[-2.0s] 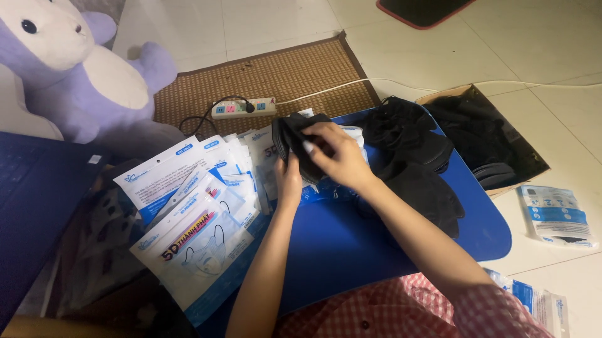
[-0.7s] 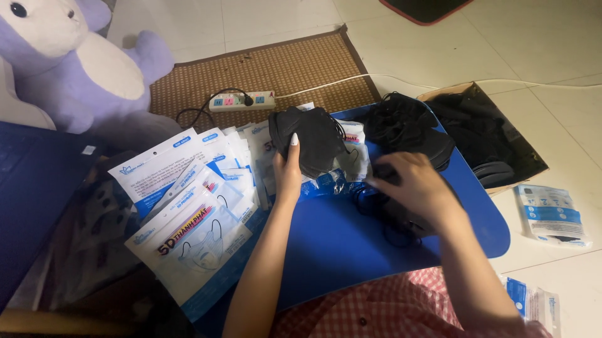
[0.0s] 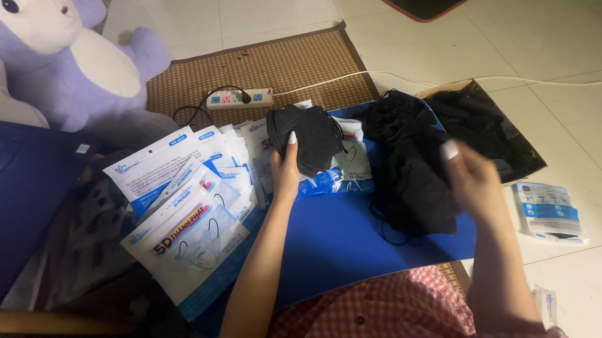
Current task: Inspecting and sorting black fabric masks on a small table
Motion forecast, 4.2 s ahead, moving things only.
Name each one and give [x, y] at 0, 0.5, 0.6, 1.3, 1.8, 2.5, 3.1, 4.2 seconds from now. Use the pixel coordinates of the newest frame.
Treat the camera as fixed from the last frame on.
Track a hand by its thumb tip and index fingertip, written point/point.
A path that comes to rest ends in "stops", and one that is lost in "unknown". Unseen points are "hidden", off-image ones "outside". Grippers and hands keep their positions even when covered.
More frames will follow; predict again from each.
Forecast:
single black fabric mask: [428, 174] [399, 145] [385, 145] [348, 150] [326, 137] [320, 139] stops
single black fabric mask: hidden hidden hidden hidden hidden [428, 190] [408, 189] [415, 170]
left hand: [293, 137]/[295, 126] [293, 132]/[292, 125] [293, 132]/[292, 125] [300, 137]/[300, 131] [305, 139]/[308, 132] [307, 138]/[306, 133] [300, 133]/[300, 129] [300, 134]/[299, 129]
right hand: [448, 146]/[458, 175] [426, 115]/[385, 126] [402, 115]/[367, 126] [372, 114]/[352, 129] [342, 112]/[328, 127] [333, 121]/[331, 121] [393, 204]/[413, 159] [438, 131]/[442, 129]

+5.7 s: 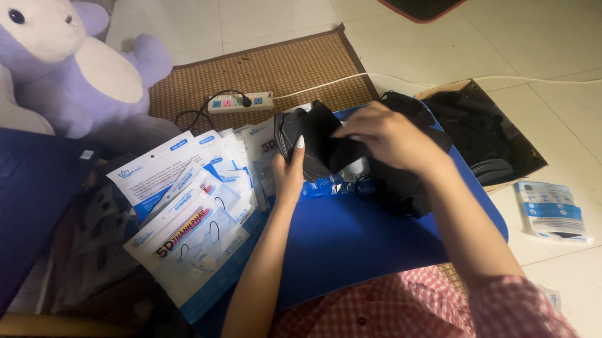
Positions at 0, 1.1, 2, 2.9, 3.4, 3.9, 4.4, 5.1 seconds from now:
stack of black fabric masks: [307, 138] [293, 142] [306, 147] [296, 138] [294, 137] [301, 138] [317, 143] [302, 136]
single black fabric mask: [352, 150] [300, 140] hidden hidden hidden hidden hidden hidden
left hand: [300, 138]/[301, 134] [278, 146]/[281, 138] [315, 156]/[293, 140] [304, 154]/[284, 139] [299, 145]/[290, 135] [301, 152]/[284, 136] [312, 157]/[310, 134] [291, 143]/[286, 130]
right hand: [353, 136]/[338, 135] [333, 131]/[335, 117] [291, 157]/[308, 123] [292, 165]/[286, 134] [310, 157]/[300, 133] [298, 174]/[316, 116] [300, 165]/[325, 130] [306, 160]/[308, 125]

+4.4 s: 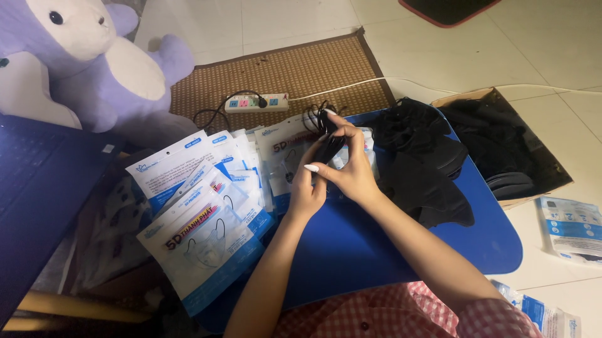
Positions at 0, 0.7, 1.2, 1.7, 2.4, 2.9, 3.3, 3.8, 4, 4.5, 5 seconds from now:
stack of black fabric masks: [326, 147] [312, 139] [326, 149] [311, 139] [327, 148] [314, 139] stops
left hand: [321, 161]/[320, 138] [301, 146]/[297, 133] [319, 158]/[316, 139] [301, 153]/[297, 137] [330, 162]/[324, 139] [295, 147]/[295, 132] [299, 147]/[298, 130] [303, 149]/[297, 134] [304, 148]/[299, 133] [302, 148]/[299, 133] [299, 152]/[302, 137]
right hand: [308, 168]/[335, 135] [314, 163]/[319, 129] [339, 146]/[339, 114] [330, 156]/[325, 133] [329, 147]/[335, 120] [305, 173]/[309, 138] [311, 169]/[314, 136] [360, 143]/[367, 118] [331, 155]/[321, 133] [334, 156]/[315, 143] [312, 167]/[320, 132]

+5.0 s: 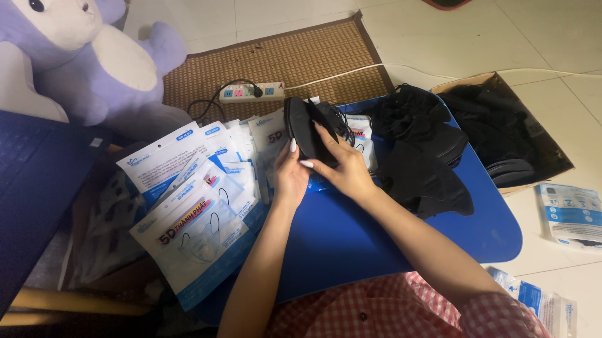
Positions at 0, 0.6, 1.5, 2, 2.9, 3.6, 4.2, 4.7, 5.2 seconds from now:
right hand: [309, 159]/[316, 123] [339, 146]/[320, 121] [306, 163]/[316, 127] [336, 144]/[336, 106] [315, 155]/[320, 119] [334, 145]/[329, 109] [324, 147]/[314, 124] [318, 150]/[317, 123] [317, 153]/[318, 122]

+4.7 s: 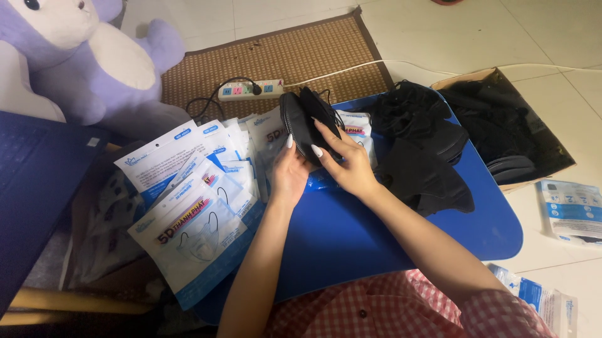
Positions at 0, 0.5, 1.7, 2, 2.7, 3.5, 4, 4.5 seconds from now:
right hand: [316, 148]/[315, 121] [315, 151]/[316, 120] [321, 147]/[312, 124] [307, 158]/[312, 122] [340, 146]/[317, 122] [336, 143]/[326, 116] [327, 144]/[312, 121] [343, 136]/[338, 107]

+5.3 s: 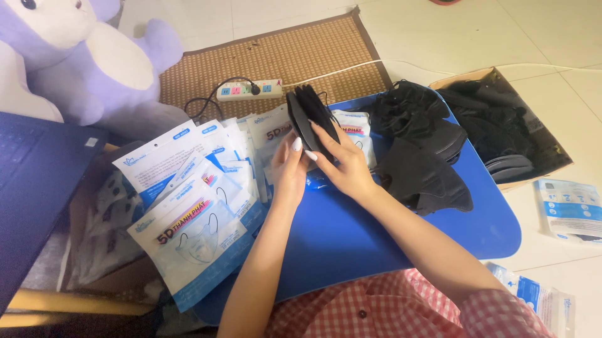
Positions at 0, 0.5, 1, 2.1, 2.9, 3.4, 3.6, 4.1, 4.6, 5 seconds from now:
stack of black fabric masks: [311, 120] [322, 117] [301, 125] [306, 132] [307, 140] [309, 121] [295, 120] [327, 118] [325, 125] [318, 126]
left hand: [303, 136]/[301, 121] [293, 138]/[292, 132] [289, 133]/[285, 120] [284, 144]/[276, 127] [296, 151]/[287, 133] [304, 137]/[302, 128] [294, 142]/[292, 131] [319, 148]/[313, 129] [325, 151]/[317, 129] [311, 144]/[306, 125]
right hand: [312, 151]/[312, 123] [356, 132]/[383, 93] [314, 149]/[309, 131] [324, 140]/[328, 128] [324, 153]/[327, 142] [330, 131]/[327, 141] [336, 130]/[353, 100] [316, 151]/[325, 116] [319, 148]/[323, 110] [314, 151]/[322, 110]

